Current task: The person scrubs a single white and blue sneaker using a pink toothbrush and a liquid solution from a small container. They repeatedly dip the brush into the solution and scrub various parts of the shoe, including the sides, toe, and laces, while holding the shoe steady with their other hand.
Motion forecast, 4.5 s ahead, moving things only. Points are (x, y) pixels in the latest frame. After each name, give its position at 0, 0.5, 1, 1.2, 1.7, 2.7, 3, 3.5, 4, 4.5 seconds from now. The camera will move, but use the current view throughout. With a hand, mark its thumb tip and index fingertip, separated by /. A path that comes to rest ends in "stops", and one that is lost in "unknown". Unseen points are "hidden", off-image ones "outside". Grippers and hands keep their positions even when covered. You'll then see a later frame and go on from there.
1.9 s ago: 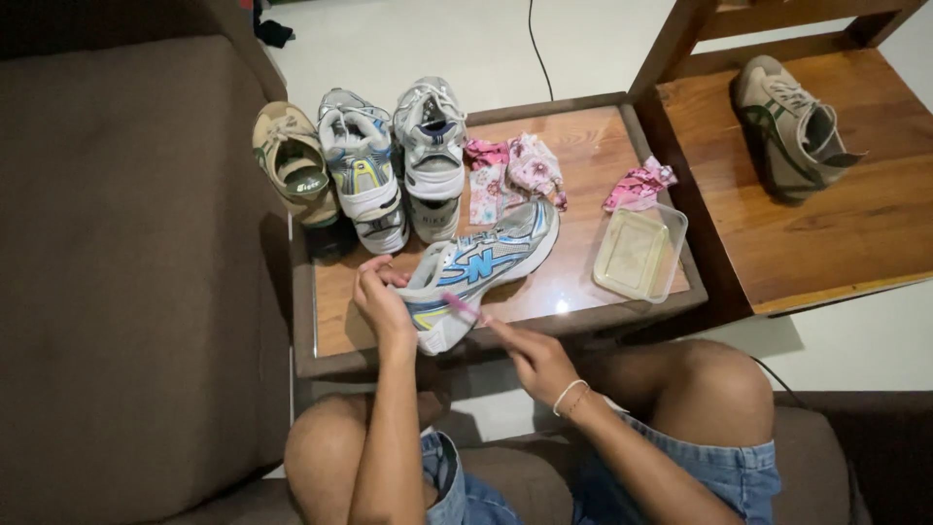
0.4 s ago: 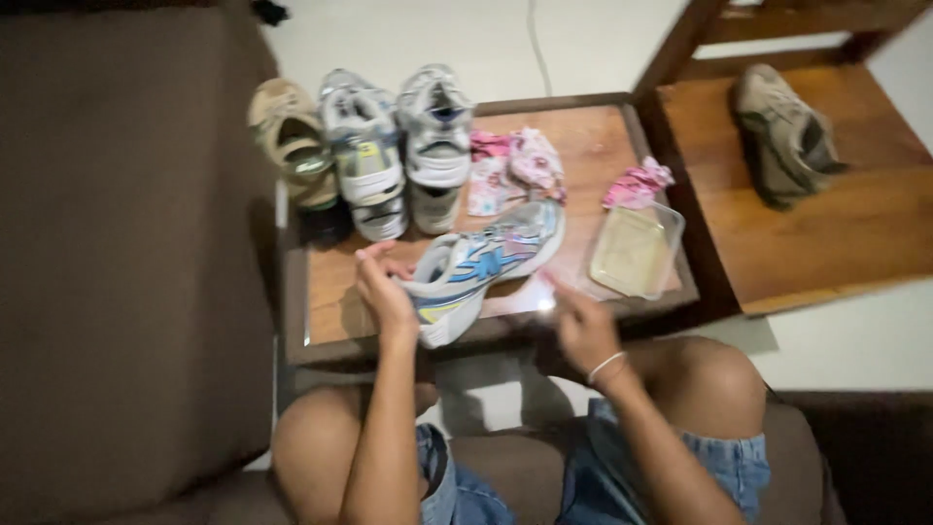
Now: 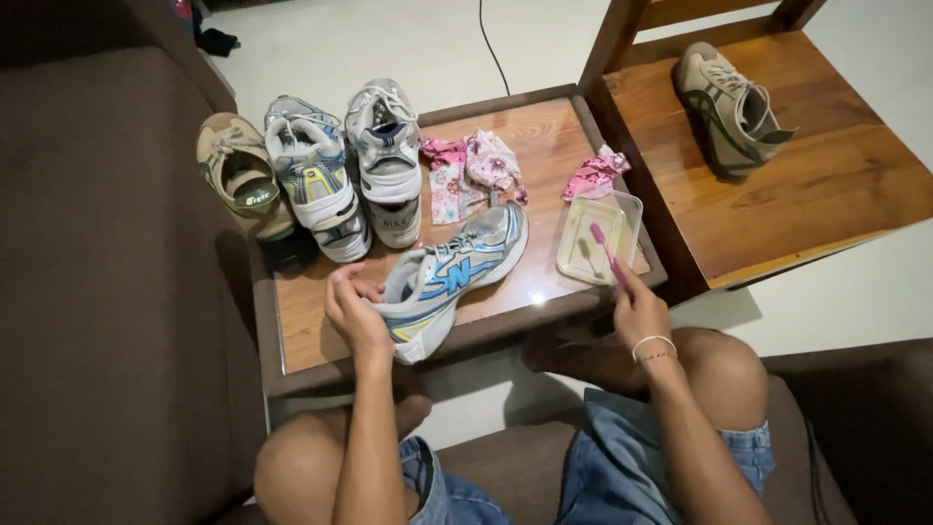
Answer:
pink toothbrush: (608, 254) (494, 295) (535, 260) (618, 236) (516, 280) (452, 305) (457, 301) (468, 286) (496, 266) (482, 290)
left hand: (337, 273)/(365, 266) (384, 279)/(385, 267) (388, 307)/(398, 282) (389, 301)/(397, 274) (410, 317)/(411, 279) (431, 319)/(397, 271) (430, 319)/(398, 271) (428, 318)/(384, 266) (428, 316)/(388, 265) (422, 312)/(402, 270)
right hand: (623, 295)/(615, 259) (526, 337)/(506, 303) (557, 302)/(541, 265) (619, 270)/(624, 233) (541, 317)/(531, 309) (506, 330)/(479, 307) (503, 327)/(475, 304) (500, 316)/(485, 304) (522, 300)/(509, 285) (518, 320)/(495, 299)

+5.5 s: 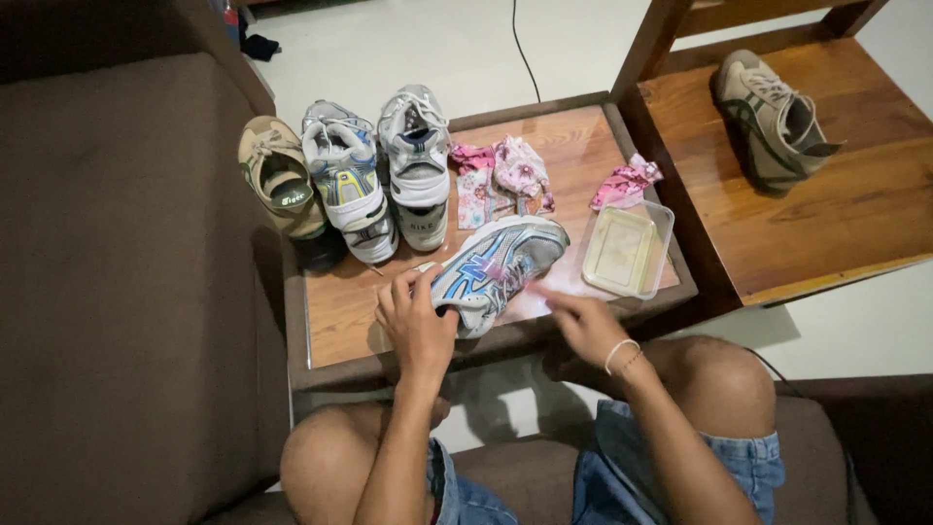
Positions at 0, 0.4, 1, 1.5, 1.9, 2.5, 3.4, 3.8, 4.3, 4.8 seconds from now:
pink toothbrush: (522, 283) (537, 257) (543, 253) (638, 262) (635, 256) (492, 296) (543, 279) (559, 274) (541, 283) (552, 274)
left hand: (448, 312)/(437, 274) (449, 312)/(437, 273) (449, 314)/(438, 272) (447, 313)/(438, 272) (446, 312)/(437, 272) (446, 316)/(439, 270) (442, 297)/(437, 276) (442, 297)/(438, 273) (443, 298)/(438, 271) (472, 287)/(475, 287)
right hand: (549, 310)/(530, 292) (564, 292)/(548, 264) (566, 290)/(550, 262) (650, 298)/(645, 270) (638, 304)/(634, 269) (531, 333)/(505, 305) (570, 317)/(551, 286) (585, 317)/(565, 283) (575, 324)/(553, 290) (588, 321)/(566, 283)

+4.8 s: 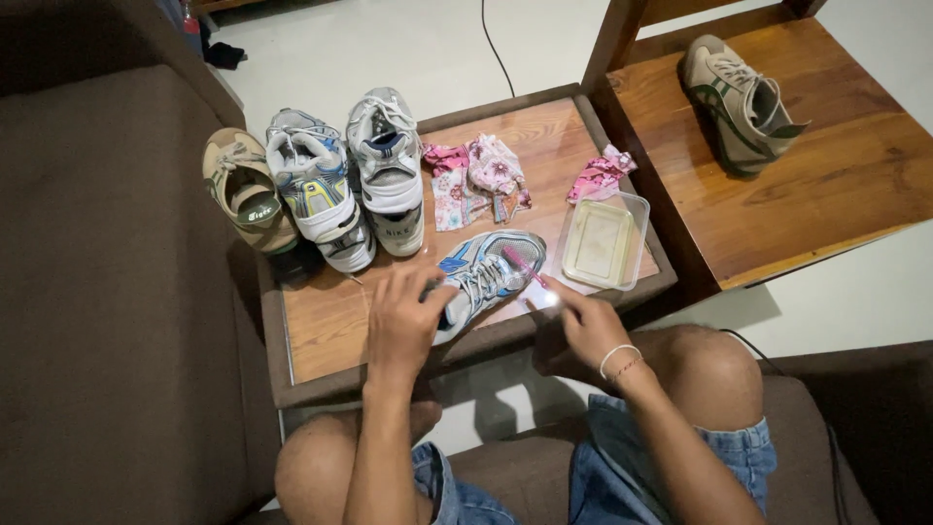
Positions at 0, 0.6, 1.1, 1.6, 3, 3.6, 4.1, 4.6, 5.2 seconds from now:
pink toothbrush: (531, 271) (527, 270) (618, 253) (515, 280) (520, 280) (583, 239) (624, 244) (523, 259) (504, 279)
left hand: (449, 291)/(452, 291) (476, 305)/(474, 313) (440, 303)/(435, 273) (435, 292)/(437, 271) (429, 287)/(431, 260) (431, 299)/(416, 267) (459, 324)/(427, 298) (440, 296)/(419, 300) (436, 296)/(415, 298)
right hand: (569, 316)/(546, 279) (560, 308)/(541, 277) (627, 288)/(623, 259) (550, 321)/(530, 284) (561, 312)/(537, 286) (603, 282)/(591, 251) (631, 284)/(628, 250) (548, 302)/(535, 269) (536, 308)/(514, 282)

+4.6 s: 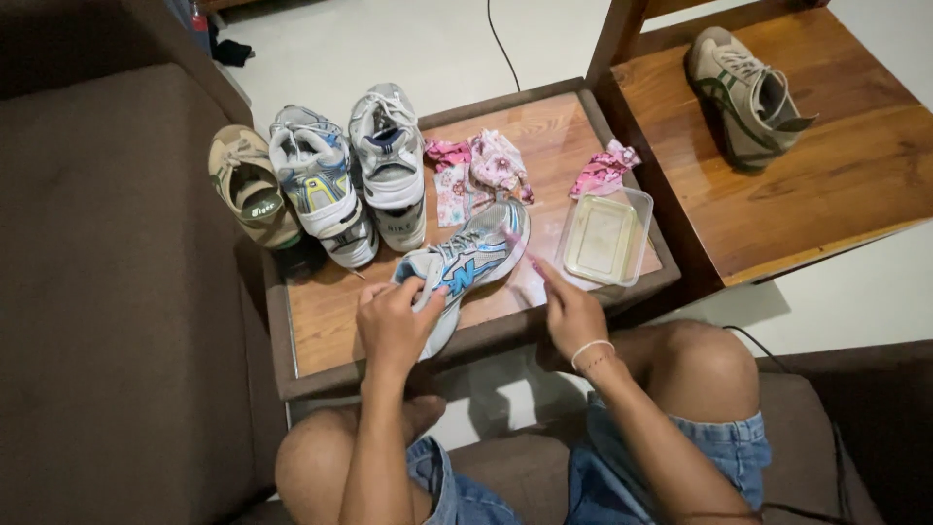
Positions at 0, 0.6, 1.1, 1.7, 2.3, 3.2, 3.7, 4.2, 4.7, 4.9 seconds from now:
pink toothbrush: (526, 254) (507, 274) (500, 273) (502, 262) (482, 272) (635, 239) (476, 282) (485, 264) (468, 288) (506, 262)
left hand: (443, 291)/(423, 294) (440, 291)/(419, 292) (424, 267)/(409, 275) (411, 258)/(403, 268) (404, 255)/(405, 269) (349, 260)/(381, 261) (346, 259)/(381, 259) (338, 264)/(376, 261) stops
right hand: (551, 297)/(538, 264) (540, 303)/(518, 277) (523, 301)/(510, 281) (530, 303)/(513, 275) (511, 309)/(495, 286) (645, 275)/(642, 245) (511, 327)/(488, 291) (512, 304)/(496, 282) (507, 329)/(483, 298) (530, 306)/(518, 277)

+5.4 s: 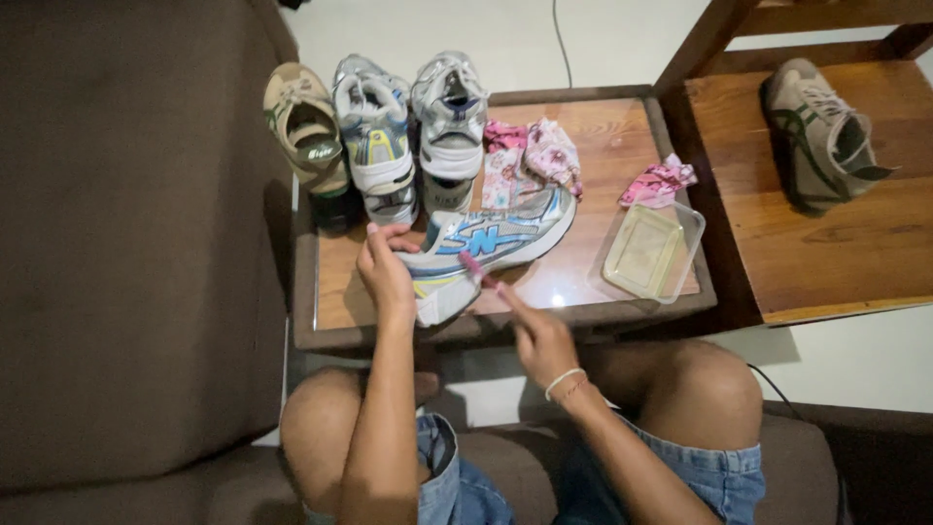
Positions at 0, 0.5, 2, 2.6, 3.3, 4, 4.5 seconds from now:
pink toothbrush: (484, 277) (449, 294) (488, 277) (665, 248) (633, 247) (552, 250) (512, 283)
left hand: (374, 227)/(408, 227) (356, 233)/(405, 227) (365, 232)/(406, 227) (377, 232)/(410, 231) stops
right hand: (518, 324)/(500, 291) (487, 330)/(465, 305) (527, 321)/(506, 292) (665, 285)/(672, 252) (636, 300)/(638, 260) (574, 302)/(566, 270) (545, 328)/(533, 305)

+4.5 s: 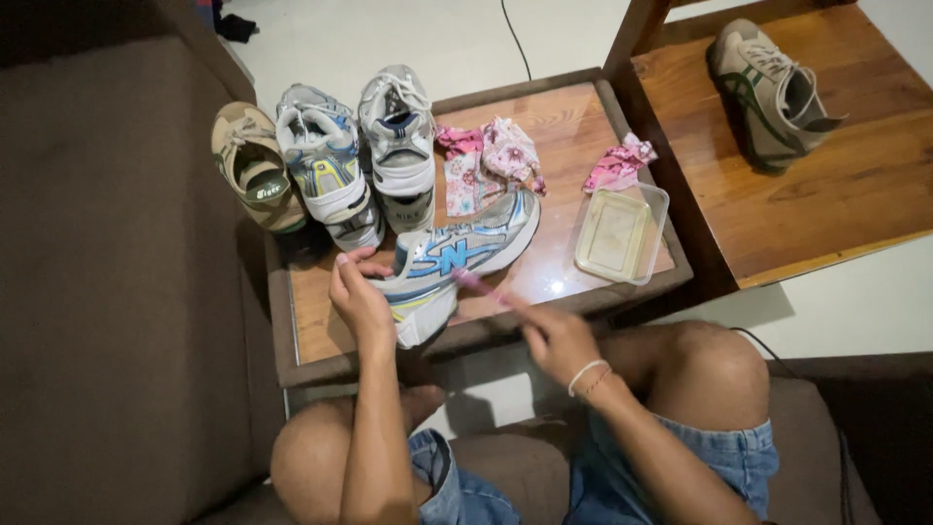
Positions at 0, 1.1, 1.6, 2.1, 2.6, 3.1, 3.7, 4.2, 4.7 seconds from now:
pink toothbrush: (485, 289) (519, 252) (503, 254) (494, 275) (505, 253) (490, 273) (514, 266) (477, 276) (525, 259)
left hand: (341, 258)/(373, 250) (350, 258)/(380, 252) (356, 258)/(386, 251) stops
right hand: (525, 328)/(510, 307) (544, 295)/(530, 268) (530, 292)/(517, 266) (527, 316)/(505, 284) (541, 300)/(524, 267) (523, 309)/(506, 283) (545, 306)/(527, 276) (502, 309)/(484, 280) (553, 303)/(537, 275)

